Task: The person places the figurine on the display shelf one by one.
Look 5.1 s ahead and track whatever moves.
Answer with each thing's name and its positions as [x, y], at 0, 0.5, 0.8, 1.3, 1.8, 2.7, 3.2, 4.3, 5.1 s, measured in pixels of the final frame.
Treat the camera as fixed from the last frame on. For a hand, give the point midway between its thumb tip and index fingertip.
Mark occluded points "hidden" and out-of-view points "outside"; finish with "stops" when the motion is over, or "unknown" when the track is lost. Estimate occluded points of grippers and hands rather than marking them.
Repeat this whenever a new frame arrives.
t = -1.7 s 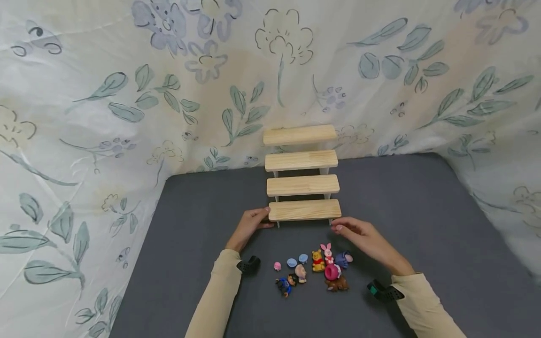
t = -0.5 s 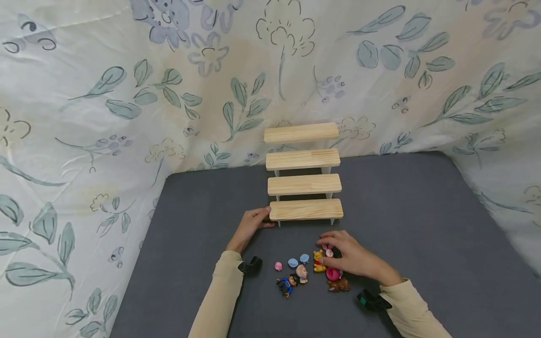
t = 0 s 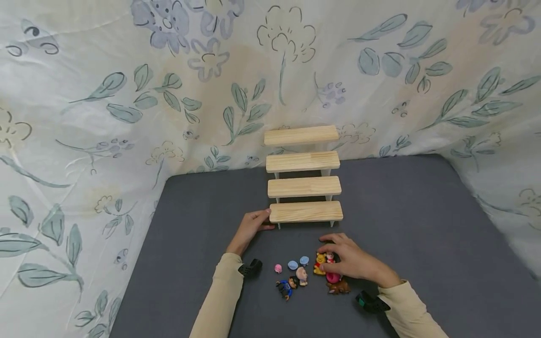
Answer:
yellow Winnie the Pooh figurine: [320, 264] [321, 266] [321, 266] [323, 263] [327, 256] [331, 226] [332, 202] [337, 163] [336, 150]
right hand: [320, 261] [320, 264] [320, 265] [320, 261] [325, 254] [332, 222] [333, 198] [341, 156] [338, 143]

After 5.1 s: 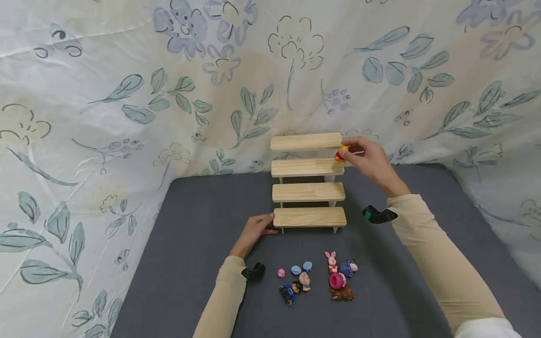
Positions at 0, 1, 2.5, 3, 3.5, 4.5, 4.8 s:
right hand: [343, 148] [338, 152] [337, 152] [343, 148] [341, 149] [325, 196] [322, 204]

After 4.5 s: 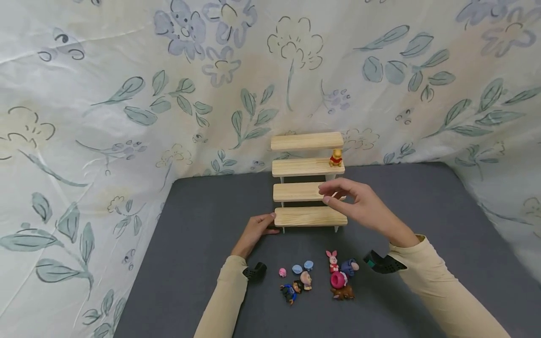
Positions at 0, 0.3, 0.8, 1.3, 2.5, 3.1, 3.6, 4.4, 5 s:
right hand: [325, 196] [323, 204] [321, 212] [319, 220] [313, 241] [310, 254] [310, 259] [310, 264] [310, 264]

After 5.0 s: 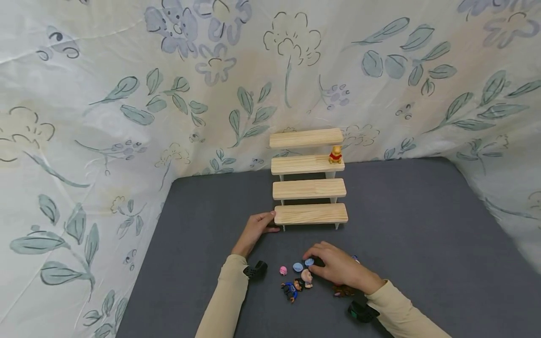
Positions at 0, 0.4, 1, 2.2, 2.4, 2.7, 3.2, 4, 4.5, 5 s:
small light blue figurine: [309, 262] [310, 260] [310, 248] [317, 206] [317, 197] [317, 183] [316, 163] [313, 151] [315, 155] [314, 156]
right hand: [307, 266] [308, 263] [309, 250] [316, 208] [317, 199] [317, 184] [316, 164] [313, 152] [314, 156] [313, 158]

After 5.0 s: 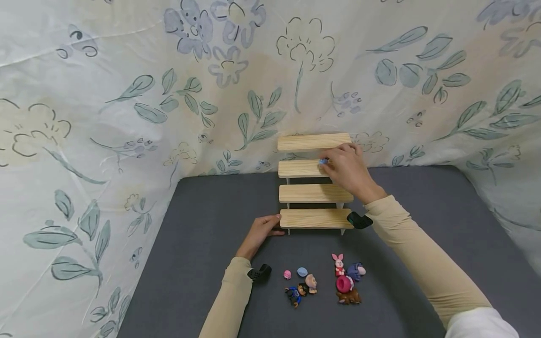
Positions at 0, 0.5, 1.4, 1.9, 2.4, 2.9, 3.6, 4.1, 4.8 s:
right hand: [322, 164] [323, 163] [325, 165] [326, 161] [325, 164] [319, 186] [309, 216] [303, 238] [302, 268]

